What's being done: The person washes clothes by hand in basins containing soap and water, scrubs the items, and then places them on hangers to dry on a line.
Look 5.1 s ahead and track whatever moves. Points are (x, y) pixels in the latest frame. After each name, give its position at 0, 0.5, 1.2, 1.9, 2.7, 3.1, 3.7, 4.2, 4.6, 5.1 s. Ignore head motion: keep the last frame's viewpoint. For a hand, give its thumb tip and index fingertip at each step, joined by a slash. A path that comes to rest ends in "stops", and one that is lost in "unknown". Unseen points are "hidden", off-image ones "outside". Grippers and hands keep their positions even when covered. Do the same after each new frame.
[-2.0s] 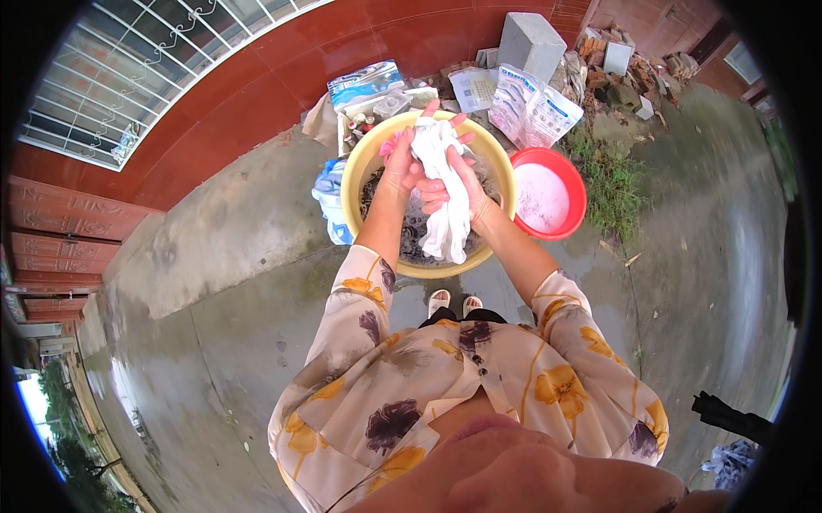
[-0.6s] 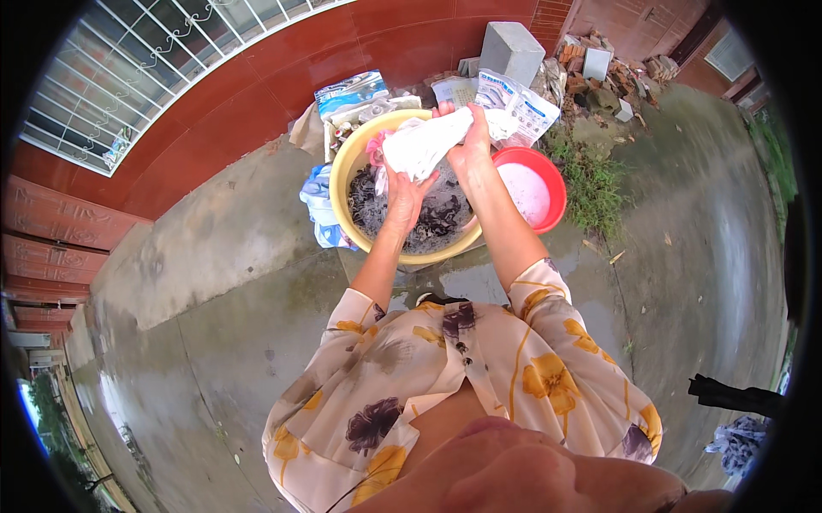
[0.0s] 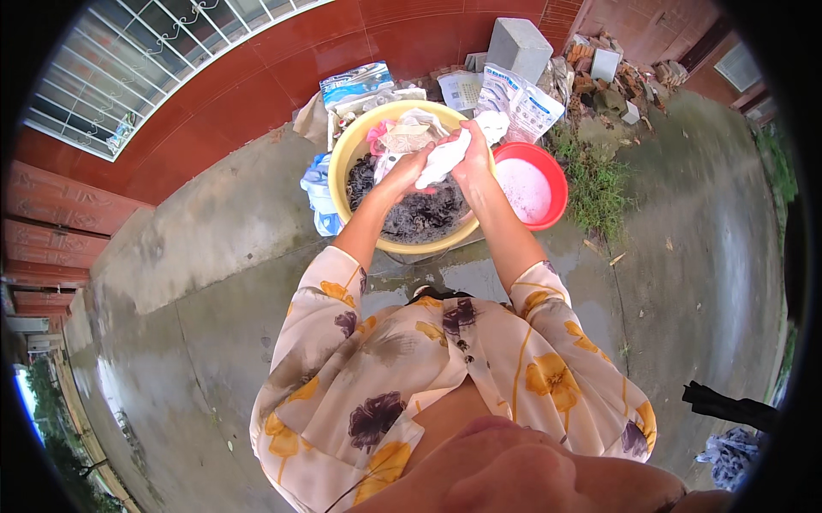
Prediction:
white T-shirt: (452, 151) (453, 143) (397, 246) (621, 359) (575, 451) (631, 490) (624, 494) (608, 512) (621, 500) (647, 502)
left hand: (422, 147)/(428, 150) (409, 138)/(417, 133) (450, 185)/(437, 198) (605, 314)/(617, 313) (598, 466)/(595, 468) (635, 457)/(635, 458) (641, 480)/(639, 479) (620, 502)/(616, 500) (645, 502)/(643, 502) (650, 504)/(651, 502)
right hand: (456, 123)/(452, 132) (449, 134)/(451, 128) (406, 253)/(396, 244) (639, 362)/(639, 358) (574, 458)/(583, 456) (638, 510)/(641, 495) (623, 507)/(617, 498) outside/(617, 512) (604, 505)/(597, 506) (647, 512)/(647, 509)

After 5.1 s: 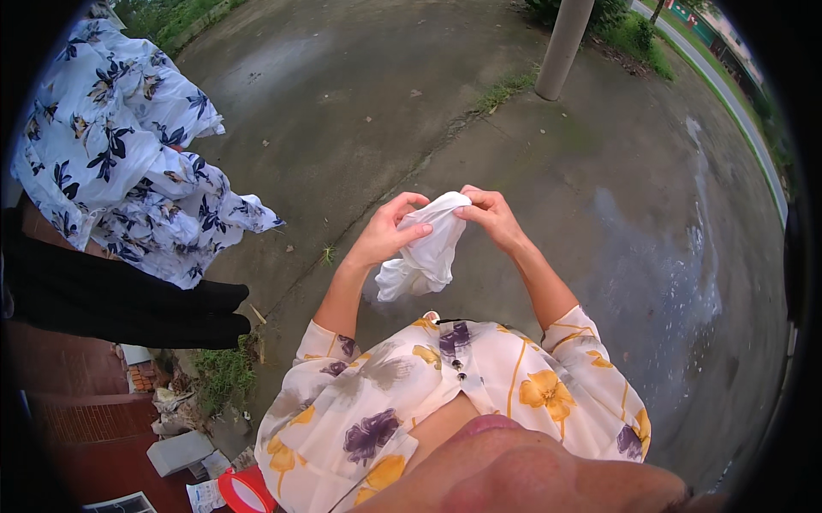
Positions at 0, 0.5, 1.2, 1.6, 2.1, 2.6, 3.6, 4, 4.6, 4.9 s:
white T-shirt: (426, 246) (450, 203) (408, 210) (421, 204) (402, 216) (400, 225) (377, 211) (413, 209) (391, 208) (371, 187)
purple wire hanger: hidden hidden hidden hidden hidden outside (361, 123) (400, 147) (486, 215) (452, 185)
left hand: (430, 229)/(430, 212) (414, 162)/(424, 154) (365, 200)/(362, 189) (378, 206)/(376, 204) (374, 175)/(377, 174) (387, 195)/(389, 191) (356, 163)/(357, 143) (392, 176)/(403, 172) (376, 153)/(368, 153) (360, 149)/(353, 148)
right hand: (454, 213)/(448, 212) (456, 169)/(450, 161) (415, 168)/(407, 161) (449, 167)/(446, 164) (453, 62)/(452, 56) outside (448, 157)/(444, 152) (430, 142)/(421, 142) (494, 147)/(486, 172) (476, 150)/(463, 155)

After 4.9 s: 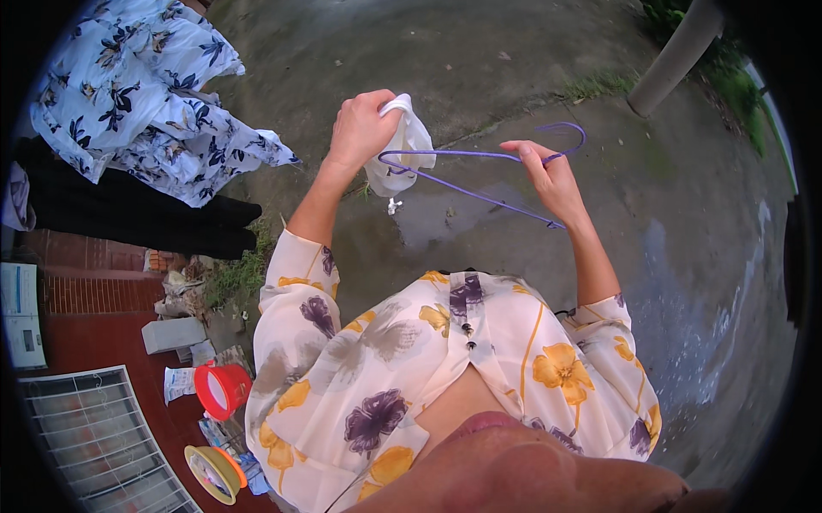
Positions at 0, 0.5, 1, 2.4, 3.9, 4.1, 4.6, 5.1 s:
white T-shirt: (401, 147) (427, 184) (435, 179) (478, 157) (441, 162) (440, 157) (441, 164) (448, 154)
purple wire hanger: (485, 173) (489, 166) (510, 170) (527, 158) (472, 161) (456, 149) (440, 135) (437, 132)
left hand: (399, 106)/(394, 102) (420, 126)/(418, 122) (432, 123)/(432, 119) (438, 120)/(439, 114) (418, 122)/(407, 124) (403, 116)/(392, 121) (384, 108)/(374, 112) (385, 111)/(374, 115)
right hand: (524, 146)/(510, 145) (501, 139)/(484, 121) (511, 144)/(495, 124) (522, 129)/(528, 139) (499, 155)/(507, 151) (502, 156)/(500, 148) (526, 152)/(527, 163) (537, 153)/(541, 158)

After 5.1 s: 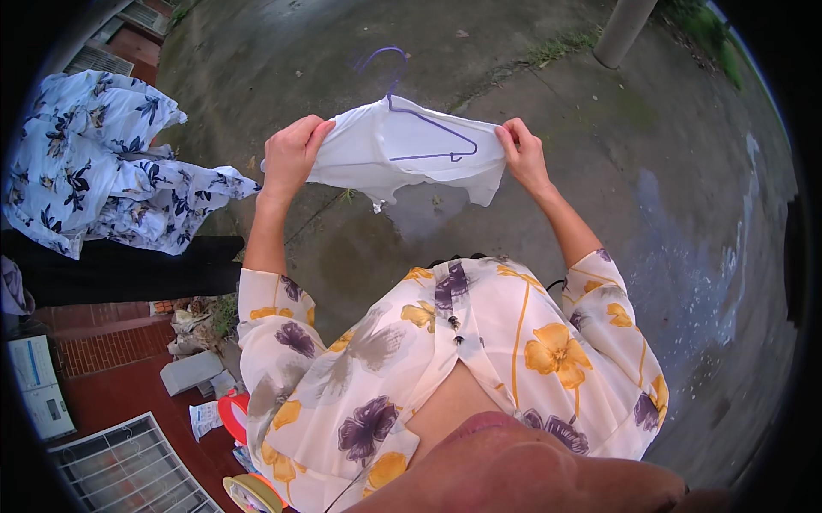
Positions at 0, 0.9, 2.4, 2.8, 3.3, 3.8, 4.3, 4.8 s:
white T-shirt: (405, 151) (402, 104) (398, 121) (401, 123) (418, 123) (390, 142) (396, 144) (400, 152)
purple wire hanger: (389, 131) (374, 91) (371, 105) (362, 110) (370, 119) (365, 116) (389, 120) (375, 125)
left hand: (330, 123)/(321, 129) (293, 123)/(299, 131) (304, 136)/(310, 147) (297, 139)/(300, 147) (308, 149)/(311, 157) (308, 145)/(311, 153) (338, 141)/(335, 148) (321, 145)/(321, 150)
right hand: (498, 129)/(504, 133) (523, 73)/(526, 66) (506, 46)/(498, 37) (510, 54)/(503, 54) (527, 40)/(523, 49) (470, 70)/(488, 65) (419, 70)/(422, 68) (433, 88)/(438, 87)

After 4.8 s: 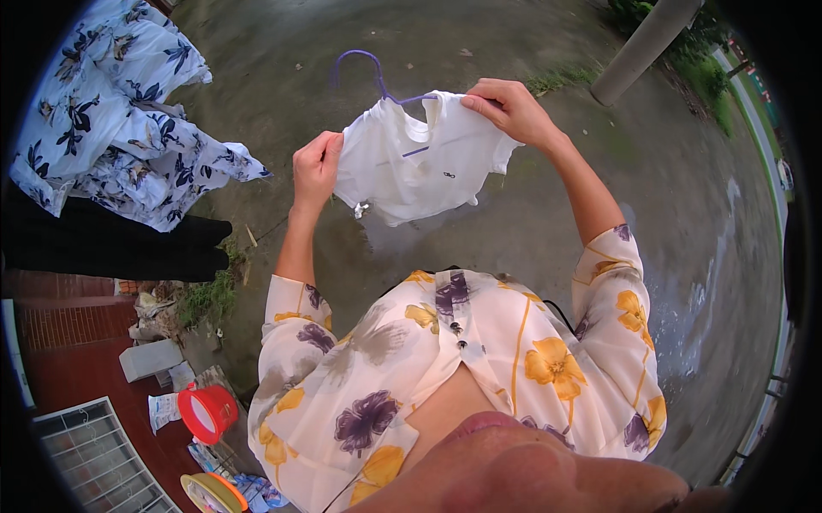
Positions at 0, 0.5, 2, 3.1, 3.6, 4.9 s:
white T-shirt: (421, 159) (424, 150) (464, 151) (469, 148) (470, 150) (461, 148)
purple wire hanger: (401, 128) (423, 111) (476, 105) (449, 101) (447, 102) (477, 101)
left hand: (342, 138)/(339, 144) (314, 133)/(317, 136) (381, 90)/(386, 90) (400, 93)/(396, 90) (397, 92)/(394, 93) (364, 108)/(365, 103)
right hand: (467, 104)/(469, 104) (497, 98)/(498, 99) (544, 110)/(536, 115) (580, 140)/(572, 127) (588, 136)/(584, 123) (551, 106)/(552, 111)

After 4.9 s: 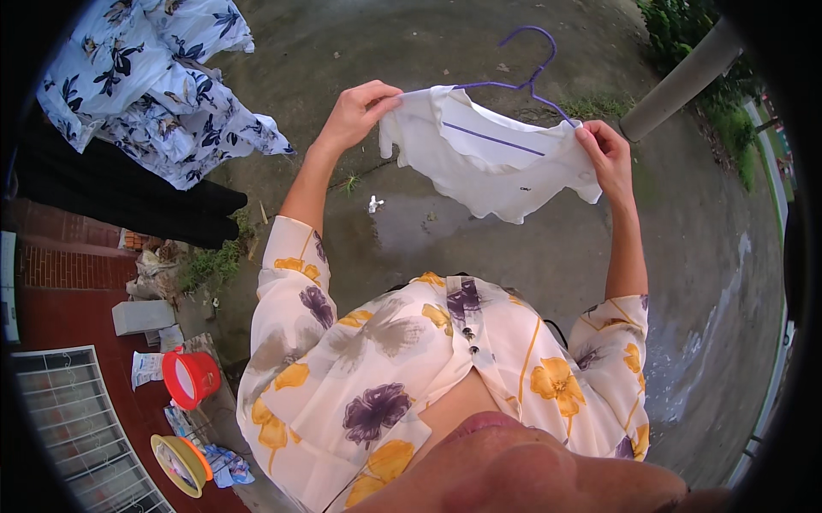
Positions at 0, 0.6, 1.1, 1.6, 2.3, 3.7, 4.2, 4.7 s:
white T-shirt: (485, 156) (505, 157) (534, 119) (614, 98) outside hidden hidden hidden
purple wire hanger: (507, 113) (527, 101) (581, 69) (634, 36) hidden hidden hidden hidden
black patterned garment: hidden hidden hidden hidden hidden (188, 479) (188, 479) (201, 464)
left hand: (398, 102)/(400, 98) (403, 68)/(402, 50) (425, 106)/(427, 102) (515, 63)/(513, 40) outside (313, 434)/(310, 427) (232, 482)/(227, 488) (196, 472)/(190, 475)
right hand: (579, 130)/(579, 135) (598, 127)/(595, 136) (645, 110)/(637, 114) (685, 69)/(682, 78) unknown

